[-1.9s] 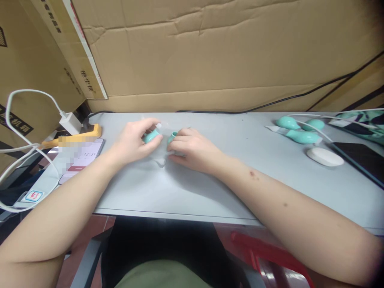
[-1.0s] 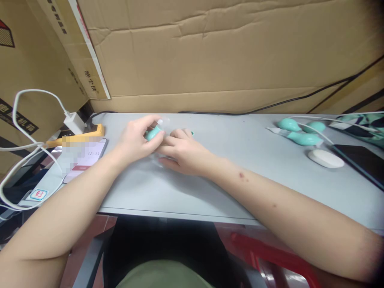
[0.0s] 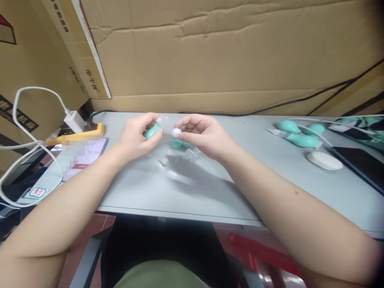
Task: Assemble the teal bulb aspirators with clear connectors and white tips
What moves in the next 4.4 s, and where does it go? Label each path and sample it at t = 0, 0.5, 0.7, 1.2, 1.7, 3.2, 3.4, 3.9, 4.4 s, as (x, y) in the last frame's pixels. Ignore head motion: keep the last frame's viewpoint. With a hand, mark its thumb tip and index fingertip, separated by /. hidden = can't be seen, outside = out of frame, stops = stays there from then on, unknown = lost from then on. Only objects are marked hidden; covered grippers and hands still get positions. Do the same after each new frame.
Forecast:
teal bulb with clear connector: (152, 131) (157, 137) (158, 138) (157, 138) (157, 138) (157, 139) (158, 140) (157, 140) (158, 143)
white aspirator tip: (176, 132) (184, 127) (178, 128) (177, 129) (175, 130) (174, 135) (175, 137) (175, 136) (174, 140)
left hand: (161, 131)/(161, 122) (163, 137)/(164, 136) (168, 137)/(165, 138) (170, 136)/(166, 139) (171, 136)/(168, 141) (169, 139)/(164, 144) (170, 140)/(168, 144) (171, 140)/(168, 145) (171, 144)/(168, 148)
right hand: (172, 136)/(176, 129) (181, 123)/(183, 123) (178, 128)/(181, 121) (176, 129)/(180, 125) (175, 129)/(179, 126) (176, 137)/(171, 135) (178, 137)/(171, 138) (177, 139)/(171, 136) (177, 144)/(172, 144)

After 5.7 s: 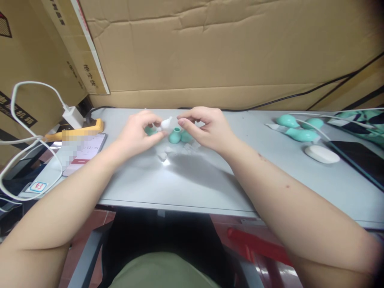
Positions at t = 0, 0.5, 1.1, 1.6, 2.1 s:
teal bulb with clear connector: (151, 130) (158, 132) (159, 134) stops
white aspirator tip: (167, 123) (162, 121) (160, 118) stops
left hand: (166, 132)/(163, 130) (162, 129)/(160, 127) (161, 128)/(161, 105) (170, 145)/(174, 145) (168, 151)/(172, 151)
right hand: (179, 121)/(177, 125) (179, 124)/(177, 130) (186, 121)/(183, 127) (189, 148)/(183, 147) (192, 151)/(184, 149)

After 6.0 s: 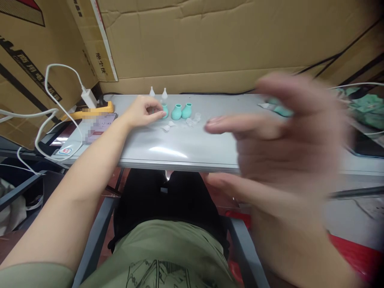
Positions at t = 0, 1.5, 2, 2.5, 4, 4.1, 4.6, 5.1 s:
left hand: (165, 114)/(162, 115) (165, 115)/(160, 115) (164, 115)/(160, 115) (164, 115)/(161, 116) (169, 131)/(169, 125) (169, 133)/(169, 126) (166, 132)/(170, 126) (165, 129)/(163, 131)

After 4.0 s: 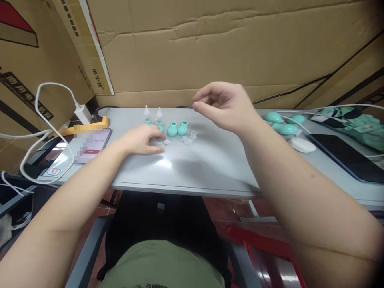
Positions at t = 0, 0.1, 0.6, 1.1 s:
left hand: (164, 150)/(163, 142) (164, 151)/(164, 143) (161, 149)/(165, 143) (160, 147)/(157, 148)
right hand: (191, 106)/(194, 104) (185, 110)/(185, 108) (177, 128)/(174, 121) (176, 132)/(171, 127)

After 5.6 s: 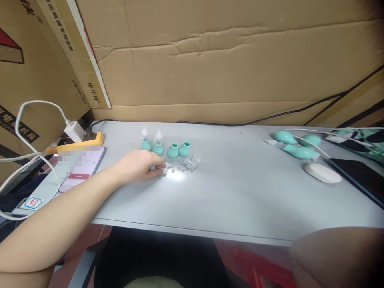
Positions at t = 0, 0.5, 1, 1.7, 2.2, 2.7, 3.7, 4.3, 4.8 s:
left hand: (160, 169)/(161, 170) (160, 169)/(161, 170) (160, 168)/(162, 169) (156, 167)/(161, 169) stops

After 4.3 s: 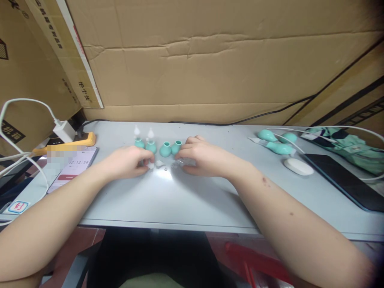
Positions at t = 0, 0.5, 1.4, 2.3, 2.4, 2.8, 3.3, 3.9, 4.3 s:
white aspirator tip: (151, 166) (152, 166) (152, 167) (159, 163) (161, 162) stops
clear plastic connector: hidden hidden (174, 164) (170, 162) (168, 162) (166, 159) stops
left hand: (145, 167)/(150, 166) (146, 168)/(150, 166) (148, 167)/(151, 169) (157, 164)/(159, 164) (159, 164)/(164, 162) (160, 161)/(164, 161) (159, 160)/(163, 159) (158, 158)/(164, 159) (159, 159)/(160, 164)
right hand: (185, 164)/(177, 162) (178, 167)/(175, 167) (180, 163)/(177, 167) (175, 162)/(174, 164) (171, 163)/(172, 166) (163, 159)/(165, 160) (163, 158)/(165, 159) (164, 158)/(166, 160) (160, 160)/(166, 158)

